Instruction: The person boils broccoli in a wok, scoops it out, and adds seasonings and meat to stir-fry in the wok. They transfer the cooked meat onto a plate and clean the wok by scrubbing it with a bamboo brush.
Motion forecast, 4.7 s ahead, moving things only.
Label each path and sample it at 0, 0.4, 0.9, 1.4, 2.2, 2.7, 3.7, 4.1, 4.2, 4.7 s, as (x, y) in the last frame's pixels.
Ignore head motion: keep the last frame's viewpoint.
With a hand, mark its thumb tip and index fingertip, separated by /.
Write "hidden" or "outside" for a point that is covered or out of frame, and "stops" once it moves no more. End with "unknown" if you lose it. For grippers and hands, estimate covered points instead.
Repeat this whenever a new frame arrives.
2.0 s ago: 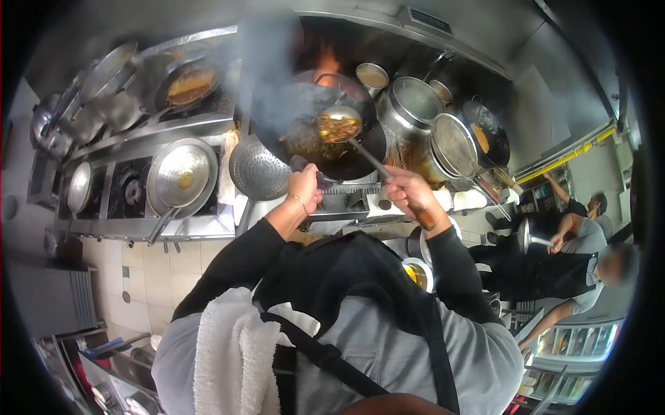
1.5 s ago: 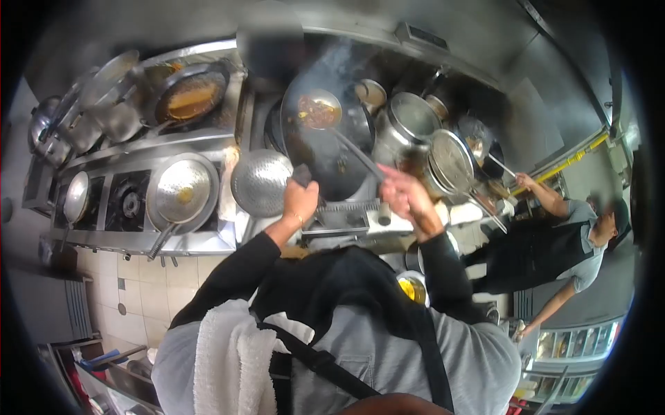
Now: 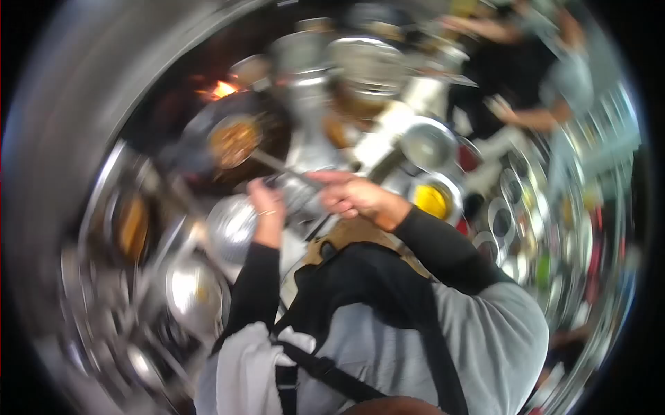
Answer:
long metal ladle with wooden grip: (281, 168) (503, 299) (503, 397) (516, 384) (519, 372) (526, 371) (442, 171) (266, 70) (261, 76) (275, 63)
small dark folded cloth: (268, 185) (310, 218) (400, 307) (399, 328) (372, 314) (375, 314) (316, 260) (226, 270) (226, 277) (272, 248)
stir-fried brown meat: (235, 141) (534, 250) (527, 388) (538, 376) (539, 359) (537, 359) hidden hidden hidden hidden
left hand: (258, 177)/(261, 182) (309, 195)/(313, 206) (410, 291)/(396, 300) (413, 310)/(397, 317) (385, 302)/(372, 299) (384, 300)/(371, 299) (326, 259)/(322, 254) (232, 264)/(227, 258) (230, 270)/(226, 265) (280, 245)/(266, 243)
right hand: (327, 198)/(309, 178) (480, 343)/(492, 314) (487, 403)/(494, 399) (507, 386)/(513, 383) (504, 379)/(514, 377) (506, 381)/(518, 378) (455, 240)/(460, 208) (283, 76)/(275, 67) (275, 75)/(271, 72) (296, 79)/(289, 62)

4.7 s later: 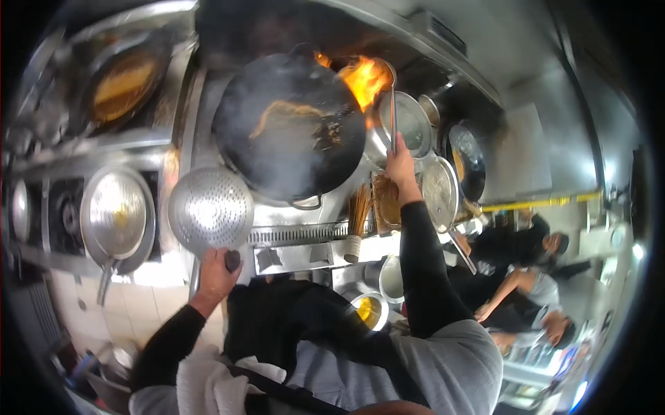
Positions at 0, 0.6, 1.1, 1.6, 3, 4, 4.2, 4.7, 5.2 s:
long metal ladle with wooden grip: (393, 119) (437, 185) (418, 183) (422, 163) (421, 198) (396, 149) (418, 152) (424, 185) (304, 179)
left hand: (239, 266)/(228, 253) (317, 246)/(332, 219) (330, 158)/(318, 150) (338, 165)/(335, 146) (366, 140)/(359, 147) (308, 155)/(302, 155) (327, 179)/(325, 166) (349, 143)/(340, 132) (312, 168)/(310, 172)
right hand: (390, 151)/(401, 131) (441, 196)/(439, 190) (415, 224)/(423, 199) (424, 173)/(424, 172) (436, 234)/(429, 213) (384, 178)/(388, 174) (404, 167)/(410, 160) (429, 203)/(427, 191) (349, 221)/(365, 202)

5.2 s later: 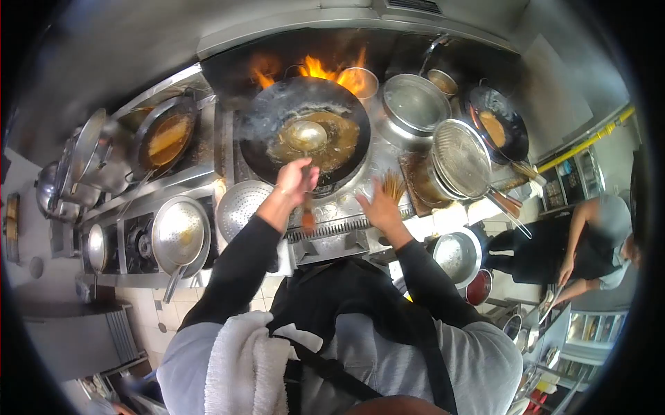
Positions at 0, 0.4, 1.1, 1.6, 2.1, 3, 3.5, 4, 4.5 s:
long metal ladle with wooden grip: (308, 171) (270, 180) (251, 176) (255, 176) (261, 175) (259, 175) (268, 198) (259, 192) (259, 194)
bamboo wok brush: (392, 192) (387, 164) (296, 161) (304, 152) (327, 151) (331, 133) (314, 137) (318, 149) (326, 147)
left hand: (310, 161)/(314, 165) (254, 200)/(260, 187) (242, 183)/(244, 182) (248, 178)/(250, 178) (246, 183)/(249, 174) (242, 188)/(249, 174) (246, 213)/(255, 214) (243, 218)/(238, 213) (242, 220)/(236, 218)
right hand: (359, 200)/(376, 181) (385, 200)/(396, 174) (328, 165)/(320, 154) (329, 157)/(320, 151) (342, 153)/(335, 149) (341, 148)/(337, 147) (332, 147)/(331, 130) (329, 157)/(326, 145) (337, 161)/(335, 144)

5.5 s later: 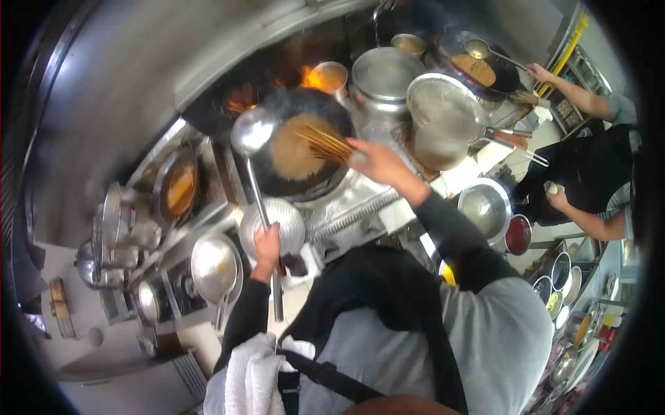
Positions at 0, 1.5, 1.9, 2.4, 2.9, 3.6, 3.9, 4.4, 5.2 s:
long metal ladle with wooden grip: (259, 199) (375, 182) stops
bamboo wok brush: (332, 147) (282, 179) (304, 155) (302, 112) (303, 121) (285, 115) (274, 159) (299, 128) (283, 140)
small dark folded cloth: (294, 265) (291, 265) (294, 262) (281, 271) (264, 282) (256, 296) stops
left hand: (276, 222)/(274, 229) (289, 270)/(278, 268) (299, 265)/(286, 263) (283, 268)/(280, 262) (264, 280)/(262, 271) (260, 294)/(260, 287) stops
right hand: (354, 164)/(350, 140) (293, 173)/(289, 168) (307, 155)/(304, 147) (310, 126)/(316, 122) (313, 134)/(321, 134) (298, 130)/(297, 118) (293, 164)/(292, 157) (305, 139)/(309, 135) (291, 149)/(292, 141)

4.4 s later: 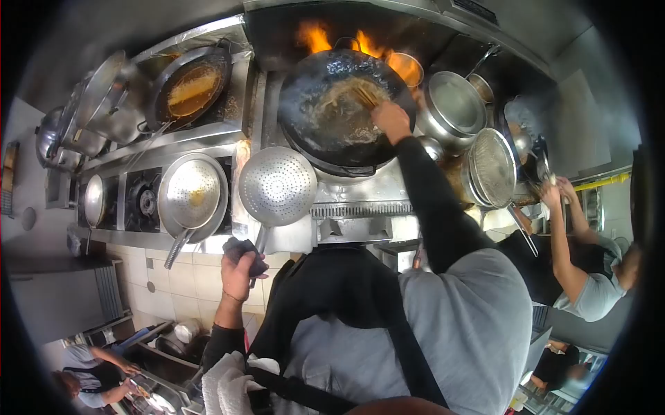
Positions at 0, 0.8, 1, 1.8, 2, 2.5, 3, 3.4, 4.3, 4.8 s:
bamboo wok brush: (369, 101) (346, 102) (332, 139) (358, 131) (366, 123) (358, 119) (361, 110) (338, 93) (373, 126) (345, 132)
small dark folded cloth: (244, 256) (247, 257) (246, 256) outside (204, 386) (217, 308) (234, 242) (267, 214) (305, 194) (310, 197)
left hand: (252, 253)/(254, 248) (254, 255)/(255, 250) (253, 254)/(253, 246) (217, 412)/(236, 407) outside unknown
right hand: (370, 115)/(372, 113) (350, 116)/(353, 108) (354, 148)/(353, 136) (371, 142)/(370, 128) (378, 135)/(375, 126) (368, 133)/(372, 133) (377, 124)/(377, 126) (347, 114)/(351, 113) (390, 133)/(394, 133) (361, 135)/(355, 133)

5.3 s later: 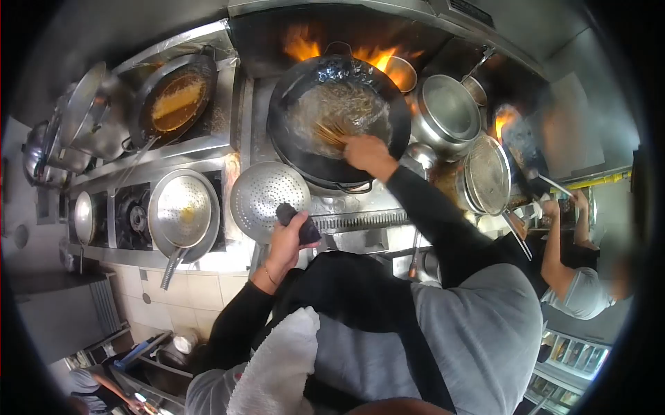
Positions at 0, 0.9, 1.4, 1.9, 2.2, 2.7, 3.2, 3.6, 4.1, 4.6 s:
black wok: (339, 119) (340, 119) (338, 123) (348, 137) (360, 132) (365, 119) (342, 135) (343, 123) (337, 119) (338, 121)
bamboo wok brush: (335, 138) (386, 148) (312, 142) (444, 173) (434, 229) (439, 206) (449, 121) (441, 23) (319, 143) (391, 104)
small dark folded cloth: (297, 223) (348, 193) (339, 189) (342, 208) (358, 203) (352, 182) (305, 212) (337, 191) (339, 188) (292, 243)
left hand: (303, 211)/(309, 216) (346, 174)/(355, 191) (346, 189)/(349, 189) (349, 204)/(350, 215) (366, 198)/(366, 209) (358, 185)/(358, 186) (316, 212)/(312, 205) (338, 183)/(341, 191) (339, 175)/(344, 187) (302, 242)/(288, 236)
right hand: (354, 140)/(353, 136) (400, 161)/(402, 147) (335, 163)/(333, 150) (451, 208)/(455, 189) (439, 259)/(442, 241) (440, 240)/(444, 223) (445, 151)/(453, 134) (431, 57)/(445, 44) (355, 152)/(346, 133) (399, 133)/(395, 125)

